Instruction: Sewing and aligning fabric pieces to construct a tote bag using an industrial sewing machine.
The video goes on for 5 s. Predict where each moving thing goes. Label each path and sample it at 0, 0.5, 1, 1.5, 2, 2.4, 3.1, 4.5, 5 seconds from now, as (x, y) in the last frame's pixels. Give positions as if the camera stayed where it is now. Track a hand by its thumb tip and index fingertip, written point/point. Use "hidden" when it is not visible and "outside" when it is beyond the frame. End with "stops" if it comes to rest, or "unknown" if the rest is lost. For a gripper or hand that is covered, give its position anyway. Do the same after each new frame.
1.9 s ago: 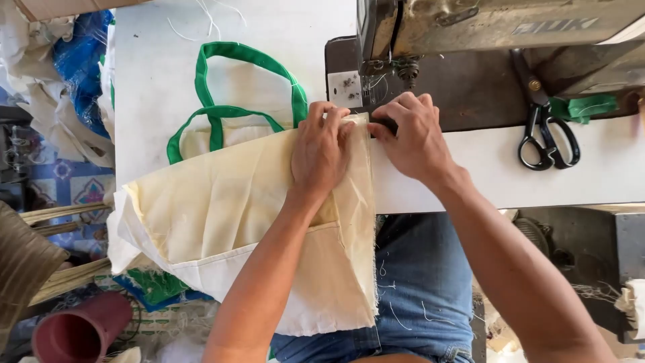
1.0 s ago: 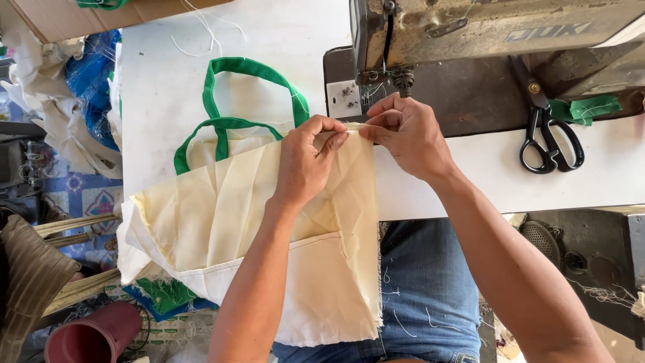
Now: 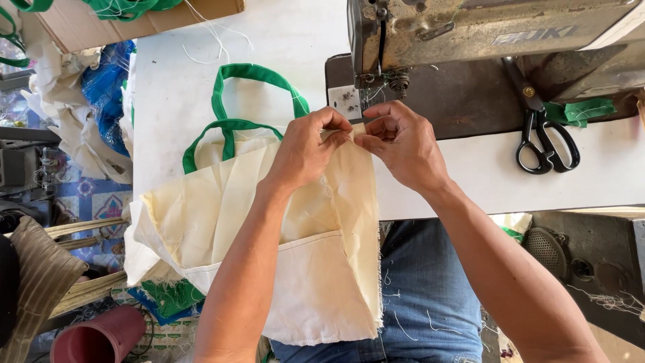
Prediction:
cream tote bag with green handles: (258, 222) (256, 223) (258, 220) (261, 219) (261, 218) (263, 215) (262, 196) (262, 189) (268, 187)
left hand: (349, 136)/(350, 132) (355, 135)/(349, 132) (362, 131)/(354, 128) (365, 131)/(355, 124) (360, 138)/(355, 124) (362, 135)/(355, 118) (373, 148)/(366, 119) (371, 142)/(365, 113) (372, 138)/(366, 113)
right hand: (359, 141)/(365, 116) (358, 137)/(364, 117) (363, 138)/(367, 117) (365, 138)/(369, 118) (369, 140)/(372, 117) (374, 130)/(377, 108) (369, 105)/(391, 94) (581, 132)/(594, 144) unknown

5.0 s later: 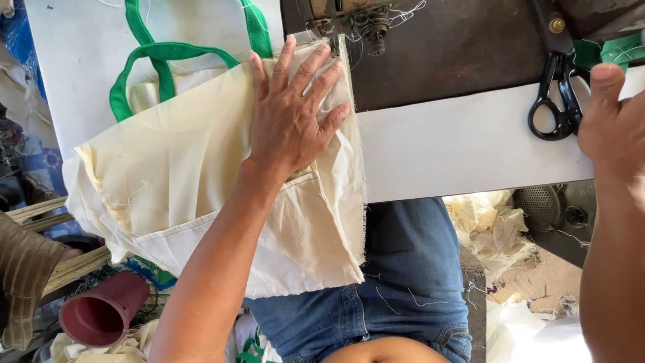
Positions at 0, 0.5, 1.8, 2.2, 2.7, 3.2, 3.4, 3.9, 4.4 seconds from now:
cream tote bag with green handles: (220, 176) (217, 177) (205, 178) (213, 202) (222, 199) (194, 180) (218, 175) (221, 190) (228, 194)
left hand: (348, 103)/(340, 67) (351, 108)/(342, 75) (345, 105)/(340, 68) (219, 141)/(192, 117) (139, 232)/(136, 237) (33, 204)/(25, 217) (96, 194)/(78, 199) (301, 283)/(295, 282) (285, 282)/(281, 288)

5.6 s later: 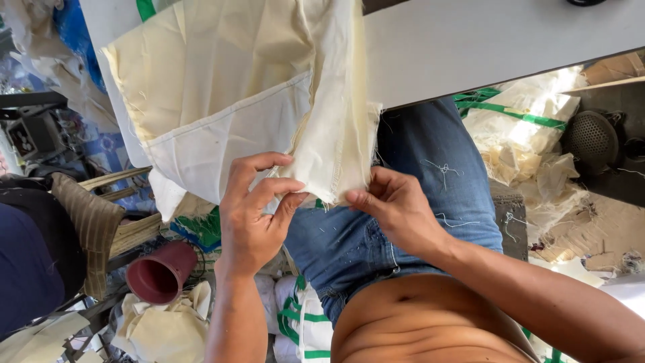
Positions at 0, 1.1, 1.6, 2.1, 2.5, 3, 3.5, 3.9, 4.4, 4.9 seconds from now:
cream tote bag with green handles: (247, 93) (235, 107) (243, 101) (237, 106) (242, 100) (240, 95) (237, 97) (230, 100) (221, 99) (214, 101)
left hand: (304, 185)/(301, 187) (326, 196)/(329, 199) (355, 197)/(355, 196) (333, 201)/(323, 196) (350, 213)/(326, 195) (330, 191)/(338, 184) (325, 190)/(329, 185) (322, 191)/(326, 189) (325, 192)/(329, 196) (321, 197)/(330, 193)
right hand: (341, 190)/(344, 192) (361, 204)/(361, 177) (363, 193)/(355, 174) (351, 195)/(341, 185) (353, 193)/(344, 177) (358, 194)/(348, 174) (347, 189)/(349, 183) (350, 191)/(345, 202) (344, 191)/(338, 205) (338, 195)/(341, 194)

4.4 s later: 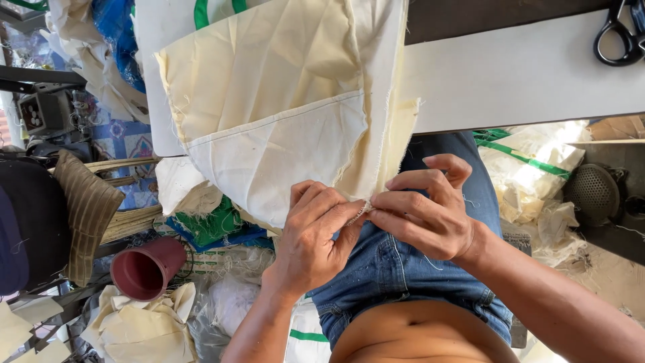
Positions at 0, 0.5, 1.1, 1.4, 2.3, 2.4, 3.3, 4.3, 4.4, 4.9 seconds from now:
cream tote bag with green handles: (290, 103) (285, 104) (277, 109) (278, 106) (275, 109) (274, 111) stops
left hand: (364, 206)/(366, 210) (358, 211)/(367, 208) (346, 214)/(373, 201) (362, 206)/(367, 210) (358, 200)/(359, 206) (359, 199)/(359, 206) (361, 210)/(357, 207) stops
right hand: (383, 208)/(373, 221) (379, 210)/(376, 211) (382, 206)/(373, 207) (374, 209)/(374, 211) (374, 211)/(367, 208) (375, 211)/(365, 207) (373, 205)/(364, 206) (374, 206)/(368, 209) (369, 204)/(373, 209) (363, 201)/(345, 196)

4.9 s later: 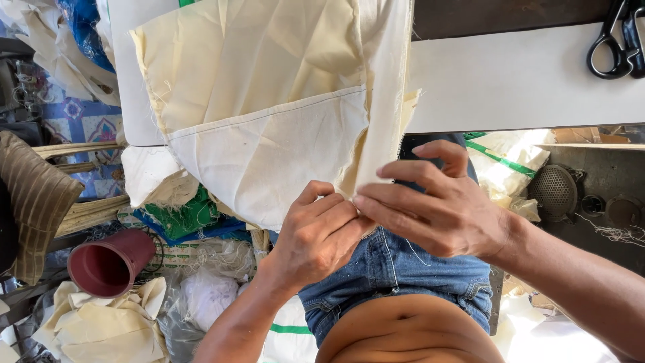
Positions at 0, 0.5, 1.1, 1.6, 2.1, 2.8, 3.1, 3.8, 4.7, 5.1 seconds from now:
cream tote bag with green handles: (278, 101) (284, 94) (294, 86) (286, 90) (285, 87) (290, 77) (291, 78) (288, 78) stops
left hand: (376, 211)/(365, 220) (373, 205)/(377, 201) (375, 200)/(388, 202) (378, 199)/(389, 204) (374, 198)/(387, 205) (352, 196)/(349, 198) (355, 198)/(359, 194) (351, 195)/(342, 197) (357, 196)/(350, 198) (356, 197)/(357, 196)
right hand: (376, 203)/(359, 198) (390, 212)/(378, 203) (421, 83)/(416, 95) (407, 66)/(397, 73) (410, 69)/(404, 76) (393, 65)/(407, 63) (394, 59)/(406, 55) (384, 65)/(400, 62) (385, 69)/(388, 69) (397, 48)/(395, 61)

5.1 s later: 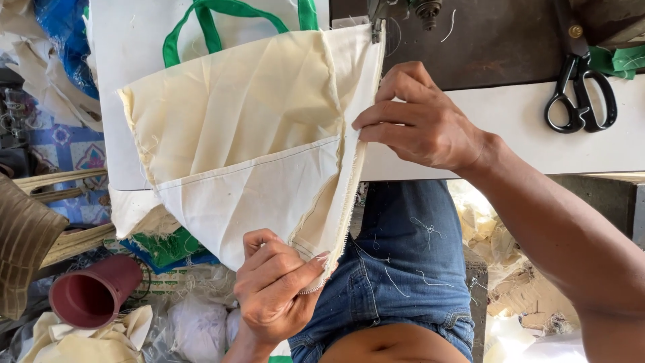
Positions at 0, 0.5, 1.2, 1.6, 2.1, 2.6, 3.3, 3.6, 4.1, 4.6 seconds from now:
cream tote bag with green handles: (258, 151) (259, 149) (254, 128) (249, 97) (246, 67) (246, 77) (243, 76) (242, 58) (241, 58) (253, 57)
left hand: (325, 263)/(327, 262) (347, 265)/(356, 264) (356, 156)/(350, 144) (339, 120)/(348, 126) (345, 110)/(326, 110) (366, 181)/(367, 177) (367, 173)/(364, 169) (365, 153)/(358, 161) (362, 154)/(365, 156) (366, 161)/(370, 162)
right hand: (362, 122)/(362, 133) (376, 139)/(374, 148) (379, 147)/(376, 152) (377, 113)/(376, 120) (386, 64)/(376, 72) (368, 67)/(379, 76) (379, 67)/(375, 72) (381, 53)/(374, 57) (382, 43)/(376, 55) (406, 52)/(400, 59)

